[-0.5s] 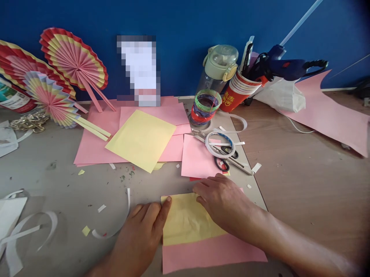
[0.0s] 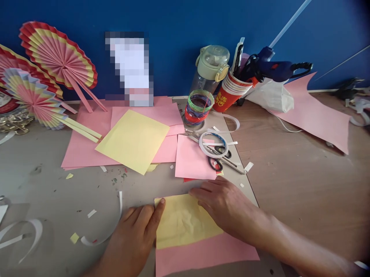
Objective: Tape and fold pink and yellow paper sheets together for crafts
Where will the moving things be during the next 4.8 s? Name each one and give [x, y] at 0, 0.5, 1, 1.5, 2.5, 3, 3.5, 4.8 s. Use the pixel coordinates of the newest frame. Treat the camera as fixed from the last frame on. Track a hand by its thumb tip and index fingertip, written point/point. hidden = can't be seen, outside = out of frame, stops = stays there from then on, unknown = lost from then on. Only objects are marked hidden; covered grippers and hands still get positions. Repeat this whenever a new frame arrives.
right hand: [206, 200]/[199, 201] [211, 197]/[202, 201] [211, 198]/[203, 199] [213, 197]/[208, 203] [216, 198]/[213, 206] [219, 197]/[211, 202] [214, 190]/[207, 190] [228, 204]/[211, 200]

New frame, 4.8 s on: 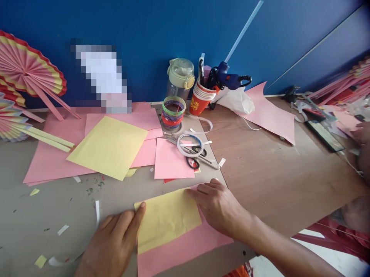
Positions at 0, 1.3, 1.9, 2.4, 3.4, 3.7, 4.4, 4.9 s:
creased yellow paper sheet: [166, 219] [170, 234] [170, 228] [169, 225] [177, 264] [177, 264] [170, 232] [168, 234]
left hand: [127, 225]/[145, 207] [141, 224]/[146, 204] [125, 217]/[135, 202] [129, 211]/[135, 199] [100, 207]/[118, 194] [69, 228]/[81, 207] [147, 233]/[161, 219] [144, 248]/[148, 243]
right hand: [204, 199]/[190, 198] [193, 207]/[183, 218] [187, 199]/[184, 207] [187, 202]/[180, 206] [117, 254]/[120, 251] [113, 231]/[90, 204] [187, 251]/[173, 233] [189, 230]/[184, 233]

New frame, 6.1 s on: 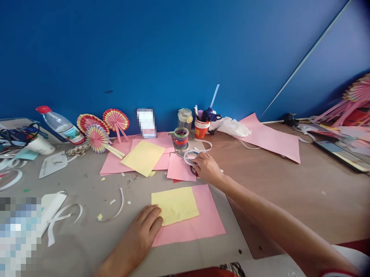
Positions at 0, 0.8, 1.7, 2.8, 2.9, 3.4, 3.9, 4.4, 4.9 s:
creased yellow paper sheet: [174, 205] [173, 204] [170, 191] [168, 180] [168, 179] [171, 178] [167, 183] [170, 180] [171, 179]
large pink paper sheet: [189, 224] [189, 224] [189, 224] [181, 212] [180, 211] stops
white tape roll: [192, 157] [202, 151] stops
left hand: [153, 223]/[161, 222] [154, 219]/[162, 220] [153, 196]/[153, 199] [151, 188]/[148, 173] [151, 187]/[150, 172] [153, 187]/[144, 168] [151, 189]/[148, 174] [149, 189]/[147, 174] [151, 186]/[149, 171]
right hand: [196, 164]/[194, 165] [193, 189]/[188, 183] [188, 199]/[181, 175] [184, 186]/[181, 166] [184, 185]/[180, 166] [186, 184]/[185, 166] [188, 187]/[174, 177] [171, 203]/[169, 200] [171, 205]/[168, 202]

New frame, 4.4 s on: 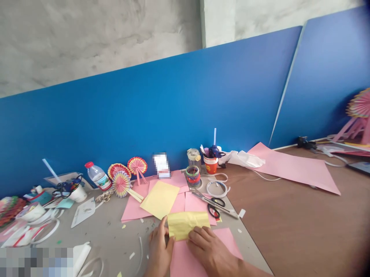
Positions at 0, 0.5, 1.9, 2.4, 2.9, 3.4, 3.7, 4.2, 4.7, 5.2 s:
left hand: [169, 237]/[166, 218] [171, 233]/[168, 214] [168, 230]/[168, 216] [188, 255]/[197, 241] [189, 257]/[196, 241] [190, 257]/[197, 242] [191, 257]/[197, 243] [192, 259]/[197, 243] [192, 261]/[196, 243] [192, 257]/[196, 241]
right hand: [193, 256]/[190, 251] [194, 259]/[190, 254] [202, 250]/[197, 250] [206, 255]/[194, 246] unknown

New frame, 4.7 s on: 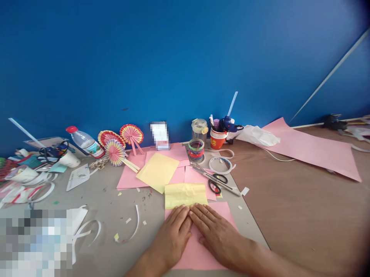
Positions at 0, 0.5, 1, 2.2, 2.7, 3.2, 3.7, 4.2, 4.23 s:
creased yellow paper sheet: [186, 195] [184, 196] [185, 196] [185, 195] [185, 195] [188, 195] [188, 201] stops
silver craft knife: [228, 189] [228, 189] [228, 189] hidden hidden [228, 191] [229, 203] stops
left hand: [187, 230]/[193, 215] [188, 228]/[193, 214] [186, 228]/[190, 217] [167, 227]/[170, 219] [176, 221]/[181, 214] [179, 191]/[182, 180] [180, 191]/[183, 194] stops
right hand: [204, 235]/[188, 214] [197, 241]/[190, 212] [208, 232]/[201, 211] [225, 189]/[219, 194] [219, 183]/[218, 184] [244, 201]/[234, 196] [253, 214]/[240, 210] stops

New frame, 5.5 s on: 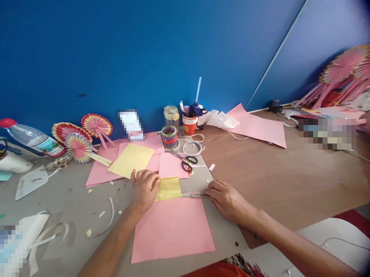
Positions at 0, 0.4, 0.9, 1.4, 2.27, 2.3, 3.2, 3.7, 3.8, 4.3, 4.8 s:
large pink paper sheet: [173, 225] [174, 232] stops
silver craft knife: [197, 195] [196, 198] [195, 198] [194, 201] [189, 204] [189, 204] [181, 205] [180, 206] [180, 206] [183, 206] [176, 209]
left hand: [157, 179]/[160, 182] [157, 188]/[164, 179] [179, 233]/[180, 198] [179, 235]/[180, 197] [180, 233]/[180, 198] [180, 234]/[180, 198] [164, 235]/[169, 198] [160, 236]/[166, 198] stops
right hand: [213, 194]/[205, 196] [212, 194]/[206, 199] [213, 199]/[200, 198] [211, 202]/[198, 200] [203, 205]/[194, 206] [203, 205]/[194, 206] [196, 206]/[184, 205] [196, 207]/[184, 207] [196, 208]/[183, 208] [202, 207]/[187, 210] [193, 209]/[180, 211]

